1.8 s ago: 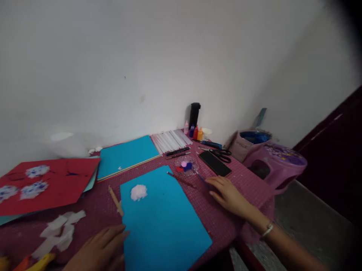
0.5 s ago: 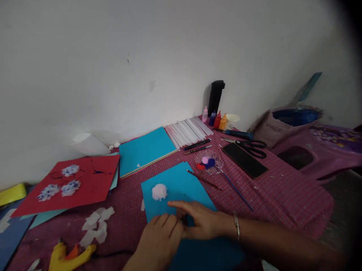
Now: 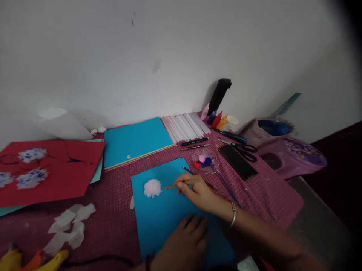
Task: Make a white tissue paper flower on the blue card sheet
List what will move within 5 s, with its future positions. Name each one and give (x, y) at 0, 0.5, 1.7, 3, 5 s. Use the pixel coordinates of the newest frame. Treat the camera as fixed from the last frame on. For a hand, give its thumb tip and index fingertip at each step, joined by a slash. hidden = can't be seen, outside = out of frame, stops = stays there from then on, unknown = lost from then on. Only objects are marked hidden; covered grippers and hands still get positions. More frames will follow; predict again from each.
light wooden pen: (180, 184) (175, 185) (175, 185) (176, 187) (181, 202)
small white tissue scrap: (132, 202) (132, 202) (132, 202) (132, 202) (148, 214)
left hand: (211, 254)/(211, 237) (210, 255)/(212, 238) (209, 249)/(210, 238) (184, 248)/(179, 247) (156, 228)/(147, 226)
right hand: (178, 183)/(177, 191) (172, 181)/(173, 191) (172, 180)/(172, 192) (174, 180)/(171, 189) (180, 208)/(173, 207)

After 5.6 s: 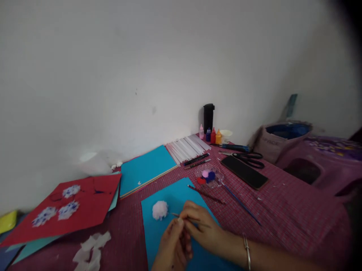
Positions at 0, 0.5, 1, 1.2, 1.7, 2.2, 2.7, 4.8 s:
light wooden pen: (188, 219) (187, 216) (187, 217) (189, 220) (189, 220) (195, 220) (196, 215) (193, 218)
small white tissue scrap: hidden hidden (188, 232) (190, 229) (193, 230) (196, 232) (110, 224) (110, 224)
left hand: (180, 217)/(184, 227) (185, 217)/(185, 228) (181, 222)/(189, 242) (184, 223)/(189, 242) (183, 219)/(189, 239) (185, 220)/(190, 242) (84, 228)/(82, 231) (96, 242)/(95, 241)
right hand: (183, 219)/(181, 228) (186, 218)/(181, 222) (187, 223)/(179, 227) (188, 227)/(181, 229) (189, 225)/(185, 229) (187, 218)/(192, 228) (189, 214)/(191, 224) (186, 218)/(189, 227)

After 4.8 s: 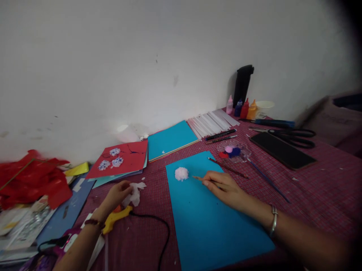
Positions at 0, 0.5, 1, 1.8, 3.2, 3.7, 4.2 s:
light wooden pen: (212, 182) (210, 184) (207, 188) (211, 182) (203, 151) (204, 155) (206, 162)
stack of white tissue napkins: (127, 133) (127, 133) (127, 133) (127, 133) hidden (158, 187) (170, 215)
left hand: (134, 187)/(134, 187) (82, 205)/(82, 207) (104, 192)/(106, 192) (157, 168)/(160, 167) unknown
right hand: (205, 181)/(207, 189) (202, 184)/(204, 191) (200, 188)/(203, 195) (203, 181)/(206, 189) (210, 161)/(206, 158) (202, 180)/(171, 192) outside/(175, 221)

